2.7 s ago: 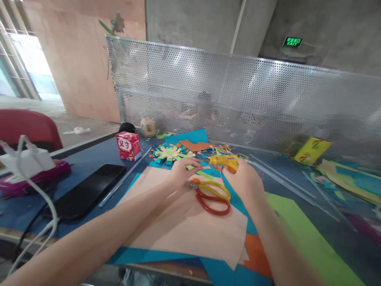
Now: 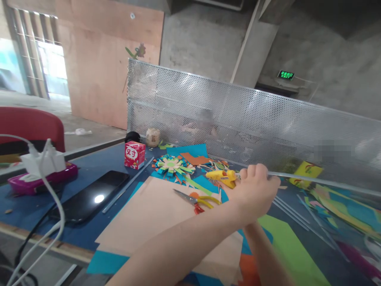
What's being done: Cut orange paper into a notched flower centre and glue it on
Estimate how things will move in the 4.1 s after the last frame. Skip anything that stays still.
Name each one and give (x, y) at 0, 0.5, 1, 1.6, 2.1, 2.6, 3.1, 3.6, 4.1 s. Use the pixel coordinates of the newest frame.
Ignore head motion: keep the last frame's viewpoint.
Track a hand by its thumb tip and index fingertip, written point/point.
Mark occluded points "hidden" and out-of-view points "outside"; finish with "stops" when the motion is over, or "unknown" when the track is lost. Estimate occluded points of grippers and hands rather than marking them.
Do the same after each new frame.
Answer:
small pale orange paper strip: hidden hidden (227, 155) (210, 158) (209, 152) (197, 175) stops
left hand: (271, 184)/(272, 185) (268, 182)/(272, 183) (227, 158)/(226, 161) (208, 158)/(207, 158) (209, 155)/(207, 157) (197, 178)/(195, 183) stops

